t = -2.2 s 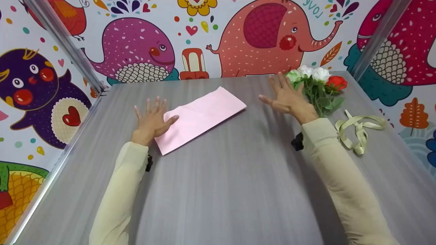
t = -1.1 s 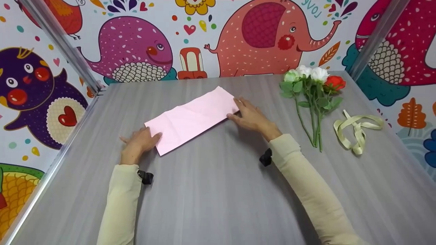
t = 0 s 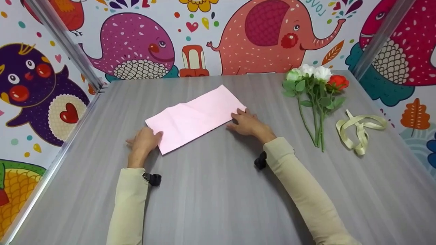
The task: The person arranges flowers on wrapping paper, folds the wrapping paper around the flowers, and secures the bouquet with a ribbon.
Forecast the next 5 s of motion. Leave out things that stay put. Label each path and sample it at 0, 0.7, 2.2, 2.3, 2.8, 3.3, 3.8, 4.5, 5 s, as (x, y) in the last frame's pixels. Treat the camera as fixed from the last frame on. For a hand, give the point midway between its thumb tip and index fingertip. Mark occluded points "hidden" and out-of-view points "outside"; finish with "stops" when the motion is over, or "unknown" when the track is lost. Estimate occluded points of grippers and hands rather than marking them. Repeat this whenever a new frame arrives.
pink and cream wrapping paper: (197, 119) (200, 120) (226, 112) (225, 113) (216, 113) (216, 119) (222, 129) (223, 127) (218, 146)
left hand: (156, 137) (158, 128) (189, 127) (186, 125) (176, 120) (171, 118) (170, 124) (165, 120) (197, 141)

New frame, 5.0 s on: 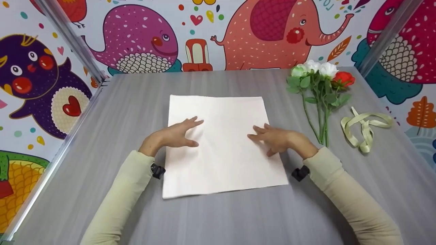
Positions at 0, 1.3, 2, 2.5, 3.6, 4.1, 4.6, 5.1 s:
pink and cream wrapping paper: (221, 142) (229, 133) (237, 125) (241, 135) stops
left hand: (201, 136) (206, 141) (223, 146) (208, 137) unknown
right hand: (258, 148) (252, 138) (254, 144) (268, 147) (280, 127) (314, 109) (326, 119) (327, 124)

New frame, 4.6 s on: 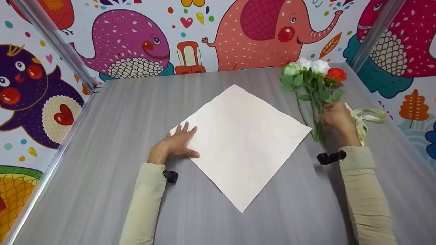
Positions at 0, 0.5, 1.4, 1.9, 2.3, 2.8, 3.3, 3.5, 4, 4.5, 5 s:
white rose: (319, 97) (319, 97) (321, 89) (300, 86) (282, 84) (262, 84) (243, 90) (237, 93) (224, 101) (220, 104) (221, 105)
right hand: (321, 116) (321, 121) (318, 108) (300, 104) (283, 101) (264, 102) (246, 108) (239, 110) (226, 116) (222, 119) (222, 121)

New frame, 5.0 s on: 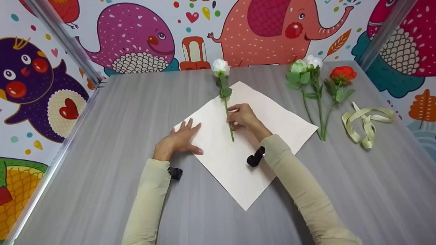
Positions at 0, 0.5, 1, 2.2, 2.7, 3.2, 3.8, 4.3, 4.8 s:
right hand: (226, 119) (226, 120) (225, 120) (254, 103) (280, 101) (304, 103) (320, 103) (331, 109) (332, 114)

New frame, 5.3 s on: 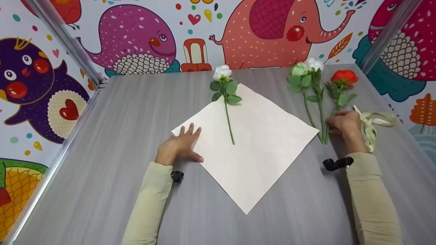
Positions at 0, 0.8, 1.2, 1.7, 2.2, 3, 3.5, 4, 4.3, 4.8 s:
red rose: (336, 105) (337, 99) (336, 92) (327, 88) (299, 84) (262, 88) (244, 95) (234, 98) (235, 100) (234, 104)
right hand: (330, 121) (331, 114) (328, 107) (318, 104) (295, 100) (261, 103) (243, 107) (234, 109) (234, 109) (232, 112)

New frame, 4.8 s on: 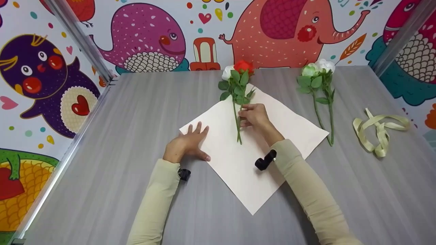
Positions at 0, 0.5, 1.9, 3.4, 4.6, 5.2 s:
right hand: (240, 112) (240, 115) (264, 104) (329, 109) (333, 122) (335, 117)

